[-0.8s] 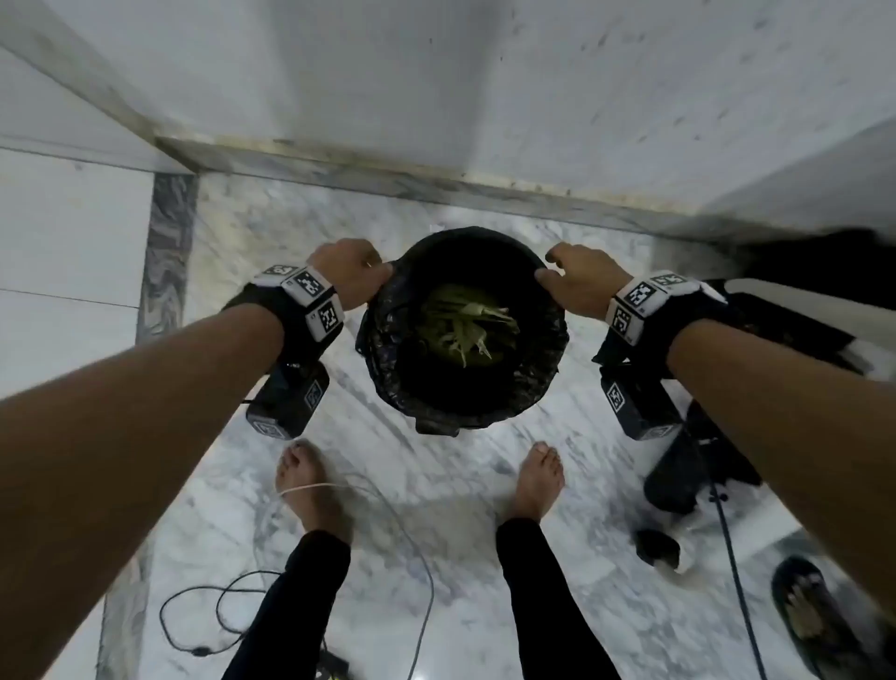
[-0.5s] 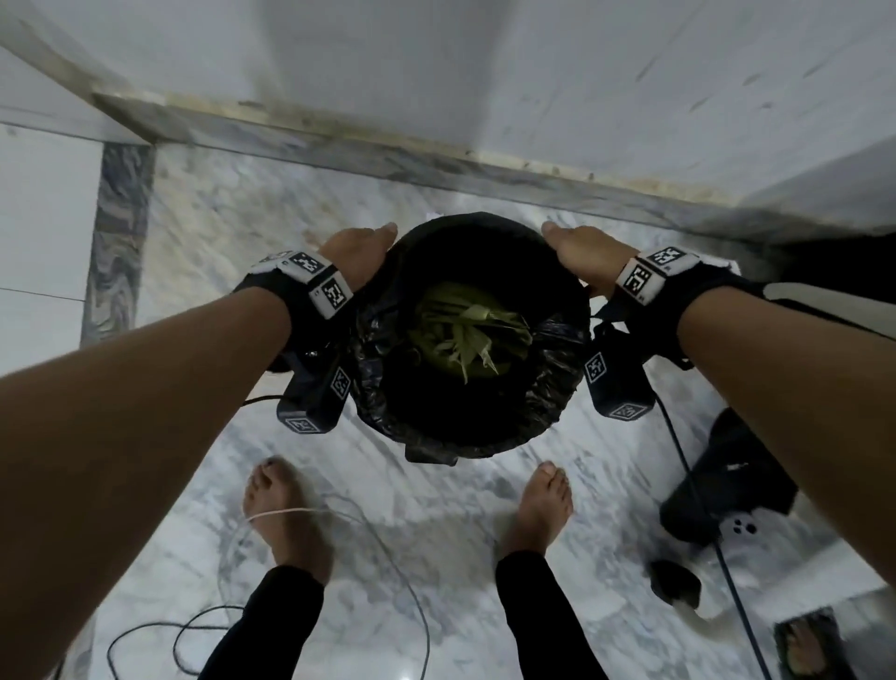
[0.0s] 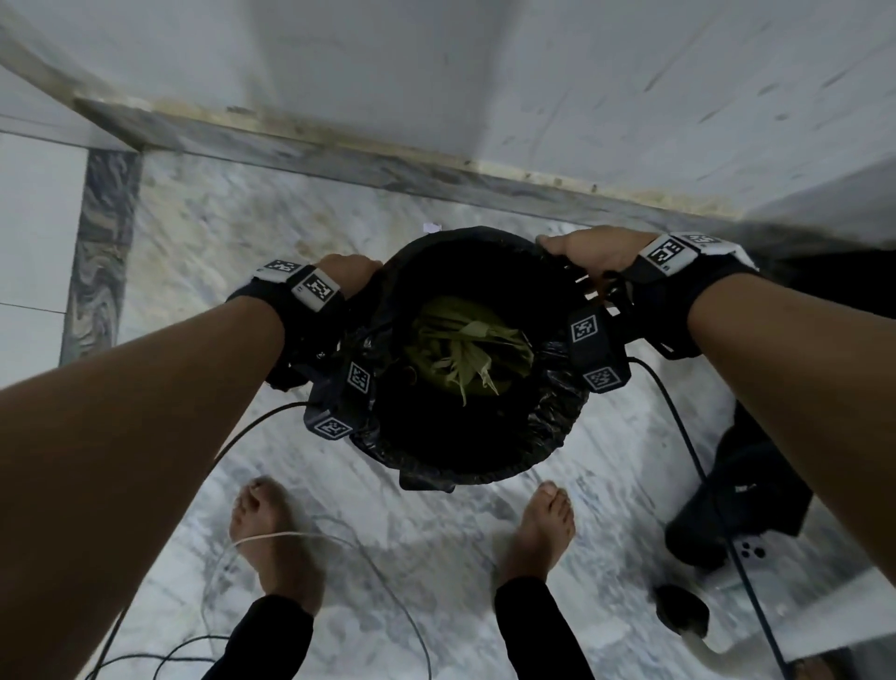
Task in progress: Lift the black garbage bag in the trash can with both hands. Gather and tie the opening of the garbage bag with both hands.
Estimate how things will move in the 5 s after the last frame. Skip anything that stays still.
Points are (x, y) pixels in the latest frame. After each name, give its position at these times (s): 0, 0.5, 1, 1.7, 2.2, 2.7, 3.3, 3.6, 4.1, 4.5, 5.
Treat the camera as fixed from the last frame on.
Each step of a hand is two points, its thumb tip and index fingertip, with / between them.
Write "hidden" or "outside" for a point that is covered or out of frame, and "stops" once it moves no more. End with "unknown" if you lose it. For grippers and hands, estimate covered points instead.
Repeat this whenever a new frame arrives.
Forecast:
black garbage bag: (466, 355) (463, 328) (459, 351) (455, 336) (454, 338) (477, 340) (488, 372) (485, 389) (462, 423) (463, 423) (474, 426)
left hand: (377, 270)/(371, 269) (373, 187)/(364, 209) (373, 273)/(307, 235) (388, 450)/(373, 462) (402, 462)/(402, 460) (385, 422)/(374, 449) (329, 271)/(327, 298) (313, 298)/(324, 326) (447, 396)/(471, 377) (460, 395)/(458, 382) (462, 404)/(449, 387)
right hand: (534, 241)/(545, 260) (555, 173)/(548, 201) (581, 305)/(597, 275) (557, 424)/(536, 419) (551, 428)/(544, 430) (644, 412)/(668, 427) (695, 306)/(744, 330) (695, 338)/(716, 349) (500, 426)/(518, 379) (492, 437)/(510, 387) (474, 380)/(496, 328)

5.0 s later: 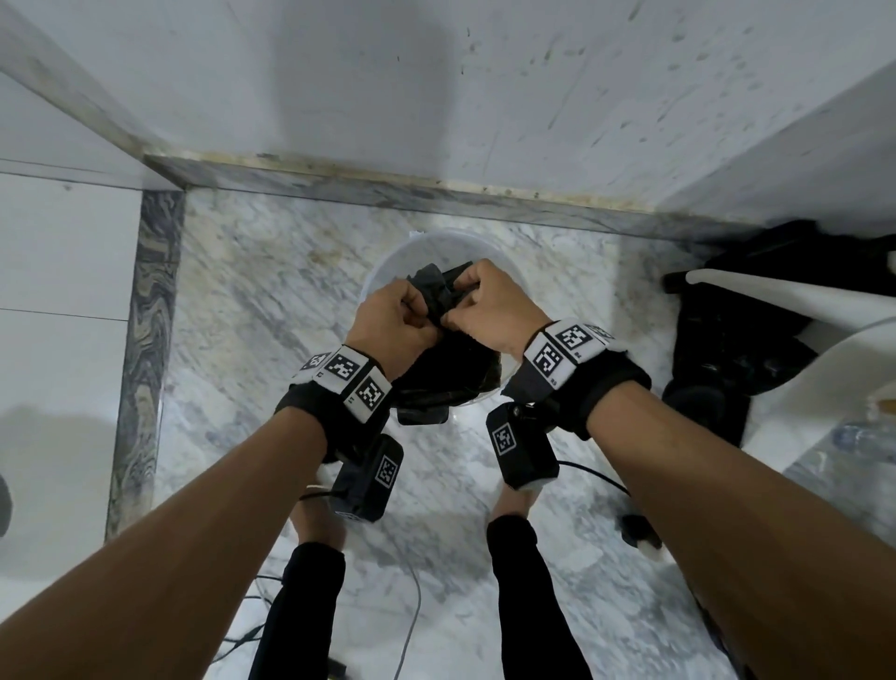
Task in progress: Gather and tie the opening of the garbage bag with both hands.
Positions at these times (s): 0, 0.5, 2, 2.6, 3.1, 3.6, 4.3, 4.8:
black garbage bag: (444, 348) (441, 318) (446, 329) (444, 328) (437, 335) (439, 337) (446, 330) (450, 332)
left hand: (435, 333)/(424, 317) (359, 283)/(380, 281) (377, 290)/(404, 270) (369, 311)/(395, 278) (430, 278)/(435, 267) (440, 288)/(438, 279) (378, 303)/(381, 305) (375, 317)/(382, 327)
right hand: (441, 318)/(455, 288) (525, 300)/(498, 305) (540, 266)/(553, 288) (519, 292)/(501, 270) (441, 295)/(450, 290) (437, 302)/(431, 278) (518, 315)/(513, 316) (530, 334)/(526, 335)

